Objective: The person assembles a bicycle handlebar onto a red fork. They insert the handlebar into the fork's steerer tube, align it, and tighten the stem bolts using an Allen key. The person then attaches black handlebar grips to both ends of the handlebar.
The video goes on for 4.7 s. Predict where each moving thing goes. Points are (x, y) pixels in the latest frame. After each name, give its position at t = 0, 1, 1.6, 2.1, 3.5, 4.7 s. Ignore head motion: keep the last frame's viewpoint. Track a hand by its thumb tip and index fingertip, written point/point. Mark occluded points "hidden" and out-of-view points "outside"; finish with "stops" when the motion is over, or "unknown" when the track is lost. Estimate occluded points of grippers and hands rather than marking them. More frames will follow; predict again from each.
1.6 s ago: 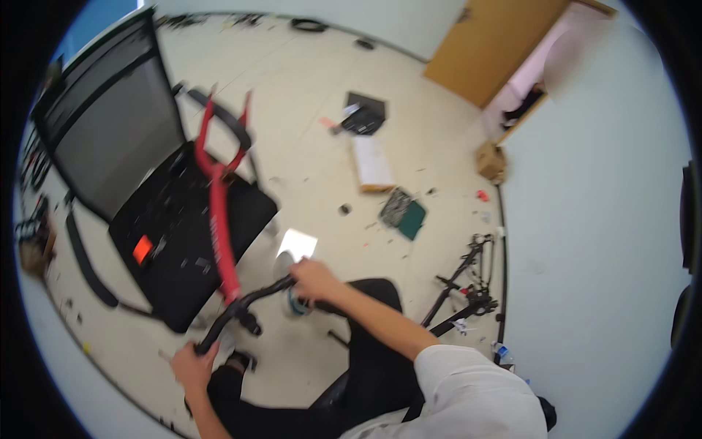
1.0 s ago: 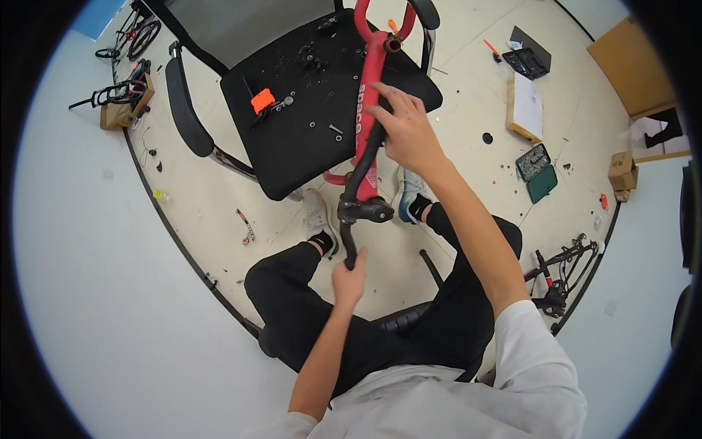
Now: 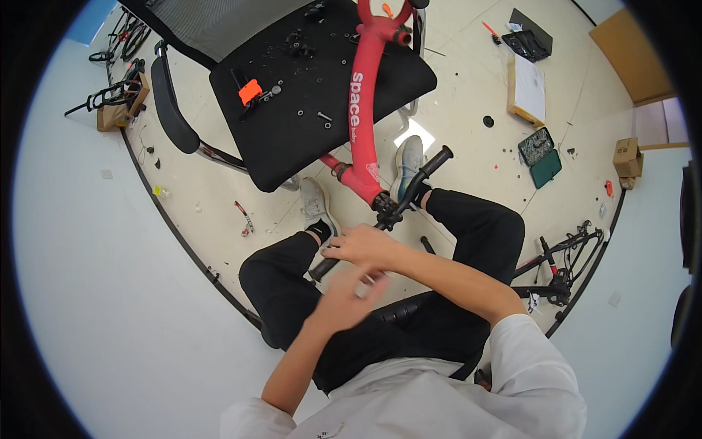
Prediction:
red bicycle frame with fork and black handlebar: (365, 176) (386, 189) (395, 197) (385, 235) outside (454, 275)
left hand: (388, 284)/(387, 271) (370, 192)/(378, 190) (381, 200)/(387, 195) (370, 229)/(369, 222) outside/(391, 136) (435, 247)/(401, 220)
right hand: (341, 260)/(329, 254) (388, 275)/(370, 268) (413, 295)/(396, 291) (410, 336)/(389, 340) unknown

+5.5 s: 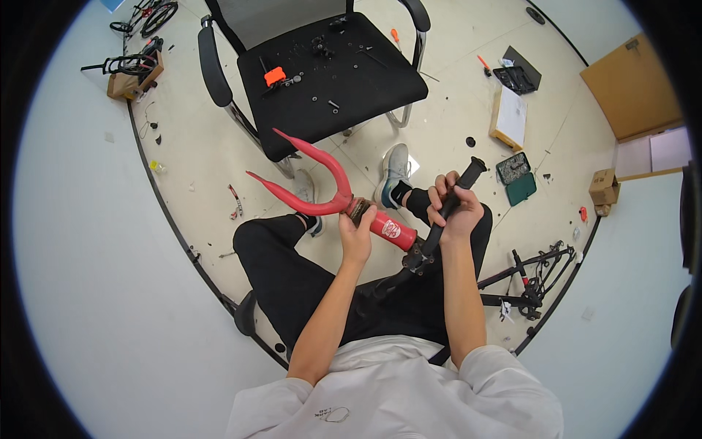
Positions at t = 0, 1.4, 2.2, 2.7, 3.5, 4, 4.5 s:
red bicycle frame with fork and black handlebar: (388, 228) (380, 237) (386, 228) (358, 222) (312, 224) (313, 218) (333, 200)
left hand: (372, 207)/(364, 200) (312, 206)/(311, 195) (321, 215)/(313, 215) (329, 191)/(307, 197) (286, 198)/(276, 203) (294, 192)/(291, 199) (321, 184)/(320, 191)
right hand: (452, 183)/(453, 184) (449, 162)/(439, 180) (451, 156)/(442, 173) (408, 147)/(402, 168) (349, 250)/(352, 221) (351, 251)/(358, 220) (364, 218)/(371, 193)

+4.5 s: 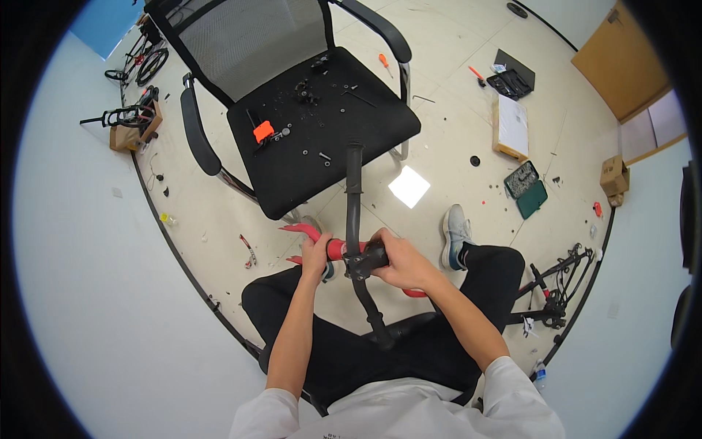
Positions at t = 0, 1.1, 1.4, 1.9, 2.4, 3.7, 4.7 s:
red bicycle frame with fork and black handlebar: (340, 250) (346, 239) (364, 227) (366, 227) (378, 248) (354, 277) (366, 261)
left hand: (327, 232)/(328, 238) (318, 228)/(322, 231) (340, 219)/(343, 223) (349, 211)/(355, 214) (362, 233)/(364, 239) (330, 300)/(332, 309) (357, 278)/(356, 284)
right hand: (371, 270)/(375, 243) (368, 247)/(366, 225) (387, 234)/(385, 215) (380, 240)/(378, 219) (386, 260)/(385, 241) (433, 140)/(435, 136) (423, 125)/(424, 126)

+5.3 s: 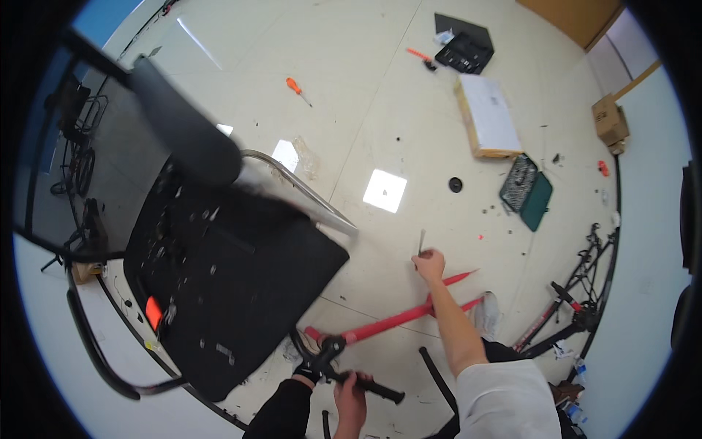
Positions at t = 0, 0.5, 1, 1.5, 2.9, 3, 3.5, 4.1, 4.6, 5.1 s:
red bicycle frame with fork and black handlebar: (347, 338) (346, 334) (338, 340) (336, 349) (343, 352) (344, 356) (352, 359) (353, 358) (350, 372) (362, 389)
black L-shaped Allen key: (421, 244) (377, 369) (341, 364) (341, 360) (342, 370) (345, 375) (350, 383) (355, 385) (360, 391) (381, 415)
left hand: (353, 374)/(352, 372) (356, 346)/(361, 349) (347, 360)/(340, 359) (335, 363)/(302, 345) (322, 342)/(316, 346) (325, 347)/(319, 350) (331, 351)/(324, 351) (338, 354)/(337, 348) (349, 374)/(342, 368) (374, 395)/(361, 383)
right hand: (414, 254)/(419, 253) (403, 353)/(397, 333) (365, 340)/(371, 340) (359, 343)/(363, 341) (363, 359)/(368, 365) (365, 363)/(371, 371) (375, 368)/(385, 371) (373, 373)/(388, 379) (376, 378)/(386, 369) (388, 400)/(382, 380)

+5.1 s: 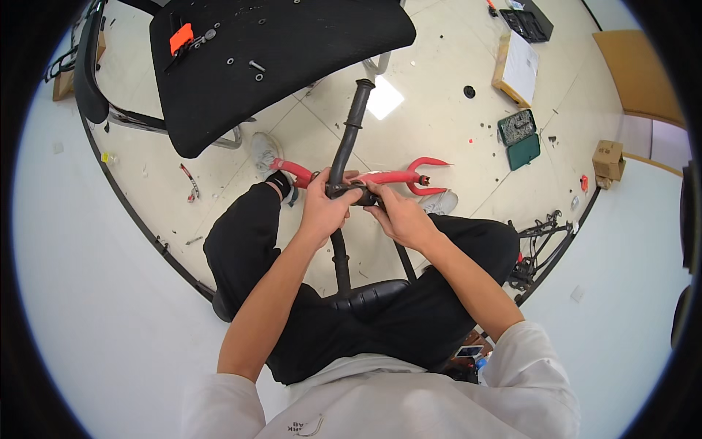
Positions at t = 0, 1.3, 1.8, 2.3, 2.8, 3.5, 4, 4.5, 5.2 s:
red bicycle frame with fork and black handlebar: (353, 184) (344, 169) (346, 172) (343, 167) (344, 174) (363, 177) (344, 179) (348, 178) (352, 173)
black L-shaped Allen key: (378, 201) hidden hidden (428, 188) (436, 190) (403, 206) (377, 201) (383, 196) (387, 179)
left hand: (364, 193)/(354, 179) (389, 162)/(381, 182) (396, 193)/(383, 177) (396, 185)/(380, 169) (406, 195)/(382, 175) (372, 208)/(354, 188) (354, 192)/(330, 189) (362, 205)/(341, 188) (368, 193)/(349, 177)
right hand: (368, 212)/(372, 185) (407, 203)/(417, 194) (408, 209)/(412, 196) (439, 187)/(437, 191) (439, 130)/(454, 147) (423, 155)/(433, 170) (400, 153)/(410, 168) (400, 145)/(407, 157) (376, 125)/(393, 139)

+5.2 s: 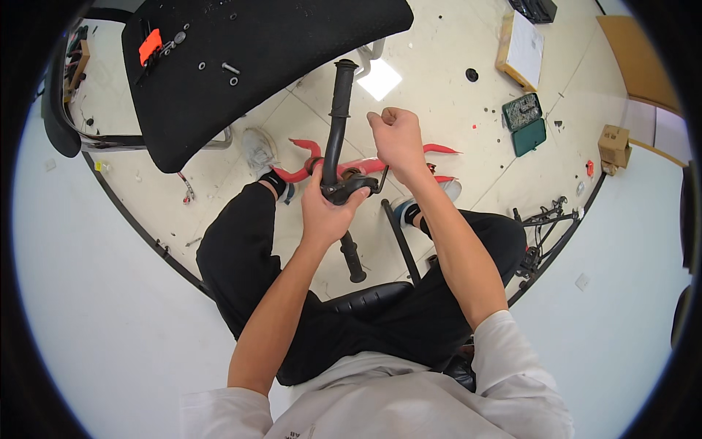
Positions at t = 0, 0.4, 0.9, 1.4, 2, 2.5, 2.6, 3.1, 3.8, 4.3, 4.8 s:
red bicycle frame with fork and black handlebar: (347, 171) (345, 172) (342, 159) (341, 164) (345, 159) (346, 167) (344, 168) (354, 159) (352, 159) (351, 158) (351, 151)
black L-shaped Allen key: (385, 176) (386, 184) (382, 169) (363, 164) (365, 159) (366, 159) (366, 159) (368, 158) (369, 172) (370, 180) (368, 165)
left hand: (365, 192)/(344, 175) (353, 176)/(344, 183) (345, 159)/(336, 162) (331, 144)/(324, 161) (335, 140)/(325, 159) (336, 141)/(326, 161) (335, 142)/(325, 163) (344, 136)/(330, 157) (353, 147)/(329, 162) (350, 154)/(328, 166) (349, 137)/(328, 154)
right hand: (371, 116)/(390, 131) (373, 125)/(397, 138) (381, 115)/(403, 129) (358, 113)/(375, 126) (362, 110)/(370, 120) (341, 105)/(348, 124) (333, 108)/(341, 125) (358, 110)/(371, 120) (380, 136)/(384, 138) (377, 140)/(378, 143) (373, 120)/(375, 129)

